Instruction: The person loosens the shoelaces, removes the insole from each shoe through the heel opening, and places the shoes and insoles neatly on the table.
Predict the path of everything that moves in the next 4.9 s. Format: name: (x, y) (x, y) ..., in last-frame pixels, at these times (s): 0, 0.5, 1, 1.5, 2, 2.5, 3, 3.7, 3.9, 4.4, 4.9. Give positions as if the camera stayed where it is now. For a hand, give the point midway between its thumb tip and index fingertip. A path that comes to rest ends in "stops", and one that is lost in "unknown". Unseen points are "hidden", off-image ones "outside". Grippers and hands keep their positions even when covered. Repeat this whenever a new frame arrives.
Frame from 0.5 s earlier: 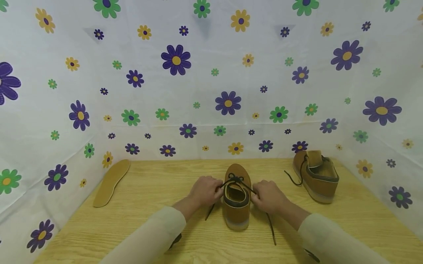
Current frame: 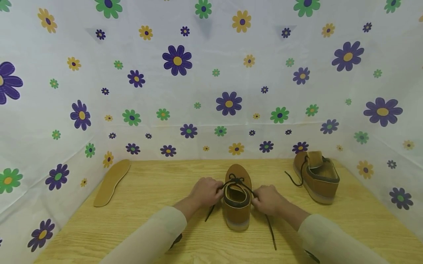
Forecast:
left hand: (211, 187) (212, 190) (211, 195) (216, 179) (218, 180) (217, 181) (224, 175) (226, 176) (226, 176) (222, 174) (220, 173)
right hand: (248, 196) (248, 198) (248, 200) (242, 182) (238, 184) (243, 188) (233, 178) (230, 179) (231, 178) (235, 179) (237, 181)

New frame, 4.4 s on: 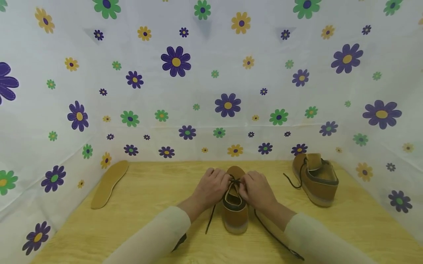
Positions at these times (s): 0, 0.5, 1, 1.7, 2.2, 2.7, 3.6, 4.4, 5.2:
left hand: (221, 176) (218, 175) (215, 177) (215, 178) (213, 178) (211, 180) (212, 180) (209, 181) (207, 188)
right hand: (234, 181) (235, 183) (235, 184) (236, 184) (240, 183) (243, 184) (242, 186) (247, 186) (249, 188)

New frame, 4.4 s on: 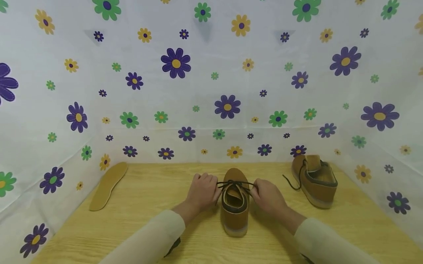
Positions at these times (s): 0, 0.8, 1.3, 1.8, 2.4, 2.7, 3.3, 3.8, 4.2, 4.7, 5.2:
left hand: (208, 183) (207, 189) (213, 186) (210, 181) (205, 187) (203, 193) (202, 194) (204, 191) (211, 186) (214, 187) (216, 186)
right hand: (247, 188) (249, 189) (245, 187) (246, 187) (249, 192) (251, 194) (252, 197) (248, 191) (240, 190) stops

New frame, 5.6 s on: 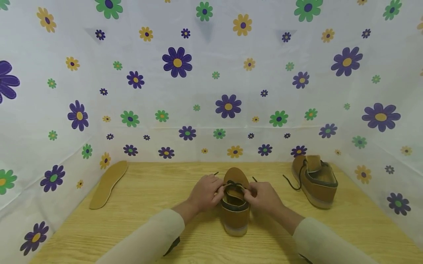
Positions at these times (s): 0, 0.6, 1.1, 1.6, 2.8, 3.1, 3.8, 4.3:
left hand: (213, 186) (209, 187) (207, 187) (209, 187) (229, 192) (232, 186) (221, 179) (219, 182)

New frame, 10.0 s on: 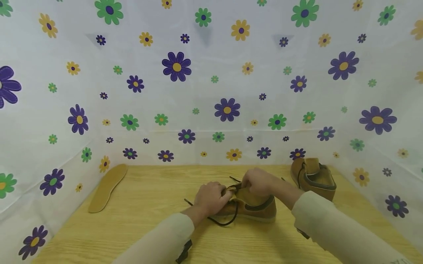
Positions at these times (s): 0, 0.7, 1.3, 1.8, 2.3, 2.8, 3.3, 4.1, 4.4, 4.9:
tan insole: (251, 197) (252, 196) (257, 193) (261, 193) (266, 192) (271, 189) (276, 186) (284, 184) (288, 181) (283, 165)
right hand: (238, 184) (243, 183) (252, 181) (258, 182) (264, 178) (271, 175) (277, 171) (287, 167) (293, 161) (289, 149)

